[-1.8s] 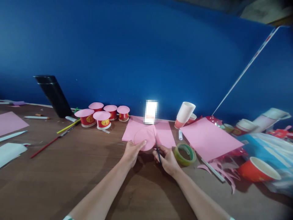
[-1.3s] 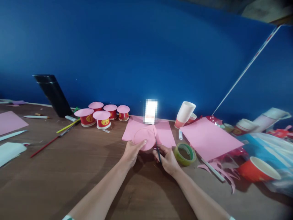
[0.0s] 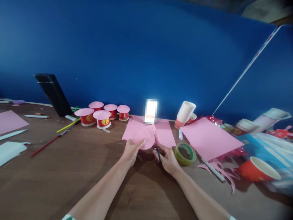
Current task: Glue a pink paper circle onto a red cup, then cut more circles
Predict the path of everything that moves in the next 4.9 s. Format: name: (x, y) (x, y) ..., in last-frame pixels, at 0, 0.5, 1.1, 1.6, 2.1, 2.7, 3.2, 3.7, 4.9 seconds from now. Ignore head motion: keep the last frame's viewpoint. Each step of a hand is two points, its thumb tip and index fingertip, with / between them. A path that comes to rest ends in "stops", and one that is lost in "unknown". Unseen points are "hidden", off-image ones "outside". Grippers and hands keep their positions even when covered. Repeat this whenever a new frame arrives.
pink paper circle: (144, 138) (144, 138) (143, 138) (142, 137) (143, 138) (144, 138) (143, 138) (144, 137) (151, 141)
black-handled scissors: (158, 150) (158, 150) (158, 150) (158, 149) (160, 147) (164, 143) (169, 141) (166, 142) (166, 142)
pink paper offcut strip: hidden hidden hidden (155, 133) (156, 132) (161, 134) (166, 168) (167, 168) (166, 170)
left hand: (148, 139)/(146, 137) (147, 139)/(146, 137) (147, 138)/(145, 138) (145, 137)/(143, 136) (146, 139)/(142, 138) (146, 140)/(143, 140) (145, 139)/(143, 137) (145, 140)/(144, 136) (151, 144)/(150, 144)
right hand: (154, 152)/(152, 149) (154, 152)/(152, 149) (153, 152)/(151, 148) (154, 150)/(152, 146) (156, 147)/(154, 145) (161, 142)/(158, 144) (175, 138)/(163, 138) (167, 143)/(160, 139) (159, 147)/(161, 143)

